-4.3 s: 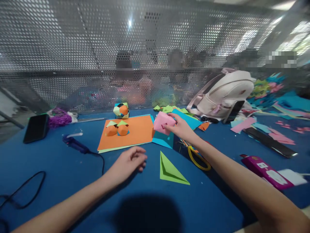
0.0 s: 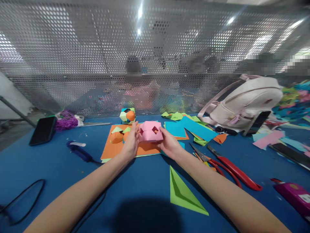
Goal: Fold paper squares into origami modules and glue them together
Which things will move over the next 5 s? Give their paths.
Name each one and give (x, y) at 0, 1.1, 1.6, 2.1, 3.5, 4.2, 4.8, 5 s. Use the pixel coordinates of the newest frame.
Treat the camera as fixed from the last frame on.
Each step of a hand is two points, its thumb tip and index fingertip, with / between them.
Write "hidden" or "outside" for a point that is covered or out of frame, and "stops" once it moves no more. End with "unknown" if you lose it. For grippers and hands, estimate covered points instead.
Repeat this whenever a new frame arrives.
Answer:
left hand: (135, 122)/(140, 120) (156, 141)/(144, 125) (156, 142)/(145, 125) (156, 141)/(144, 125) (150, 135)/(145, 130) (149, 136)/(143, 127) (147, 140)/(142, 125) (145, 141)/(142, 126)
right hand: (159, 128)/(154, 128) (155, 129)/(161, 122) (158, 127)/(158, 127) (158, 126)/(156, 128) (160, 142)/(159, 115) (159, 133)/(158, 119) (159, 138)/(157, 116) (158, 139)/(157, 119)

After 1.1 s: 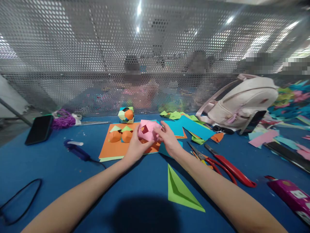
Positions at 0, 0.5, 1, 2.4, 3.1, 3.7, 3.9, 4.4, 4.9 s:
left hand: (154, 140)/(142, 124) (155, 140)/(143, 124) (155, 140)/(143, 124) (148, 134)/(143, 129) (147, 134)/(141, 126) (145, 139)/(141, 123) stops
right hand: (154, 128)/(159, 120) (157, 126)/(156, 126) (156, 125)/(154, 127) (159, 140)/(157, 114) (157, 131)/(156, 118) (157, 137)/(156, 115) (157, 138)/(155, 118) (156, 121)/(155, 124) (153, 123)/(150, 122)

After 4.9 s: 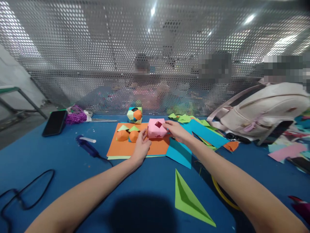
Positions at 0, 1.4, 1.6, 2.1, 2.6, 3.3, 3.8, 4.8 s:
pink origami cube: (157, 129) (155, 130) (155, 130) (156, 131) (155, 132) (157, 133) (161, 134) (161, 134)
left hand: (152, 142)/(149, 130) (149, 134)/(150, 130) (149, 134)/(151, 130) (149, 134)/(149, 129) (149, 134)/(149, 129) (151, 135)/(150, 130) (154, 135)/(152, 130) (142, 116)/(129, 107)

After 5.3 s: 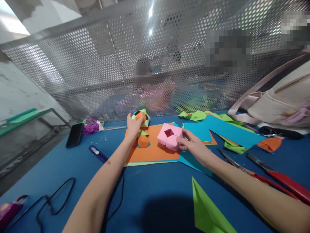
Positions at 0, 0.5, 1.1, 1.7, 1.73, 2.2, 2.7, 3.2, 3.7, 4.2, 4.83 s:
multicoloured origami ball: (141, 117) (140, 116) (138, 116) (137, 115) (137, 114) (136, 114) (134, 112) (137, 116) (137, 118) stops

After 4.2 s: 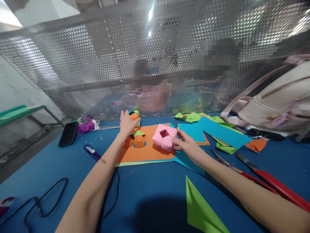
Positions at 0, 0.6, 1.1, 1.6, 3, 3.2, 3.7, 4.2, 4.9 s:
pink origami cube: (165, 137) (161, 140) (163, 142) (159, 146) (160, 143) (160, 142) (160, 143) (160, 141) (161, 146)
left hand: (140, 119)/(130, 110) (156, 137)/(156, 134) (154, 142)/(155, 136) (155, 147)/(149, 134) (155, 153)/(158, 147) (155, 151)/(157, 151) (157, 150)/(157, 155) (151, 145)/(149, 149) (153, 145)/(153, 147)
right hand: (171, 138)/(170, 131) (170, 140)/(167, 130) (171, 141)/(166, 132) (167, 151)/(168, 130) (171, 153)/(168, 138) (171, 152)/(167, 140) (171, 153)/(169, 139) (175, 143)/(172, 130) (171, 146)/(167, 135)

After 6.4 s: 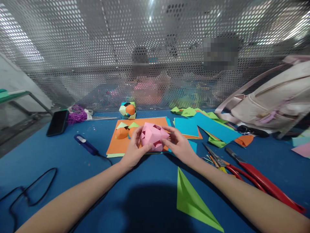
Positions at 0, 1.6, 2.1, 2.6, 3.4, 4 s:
left hand: (152, 144)/(145, 127) (144, 137)/(147, 129) unknown
right hand: (162, 139)/(162, 128) (161, 145)/(160, 133) (161, 145)/(159, 135) (162, 146)/(158, 139) (163, 145)/(161, 132) (165, 143)/(163, 129)

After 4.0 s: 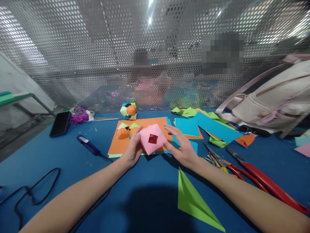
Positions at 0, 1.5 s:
pink origami cube: (153, 138) (156, 129)
right hand: (165, 143)/(163, 129) (164, 131)/(164, 123)

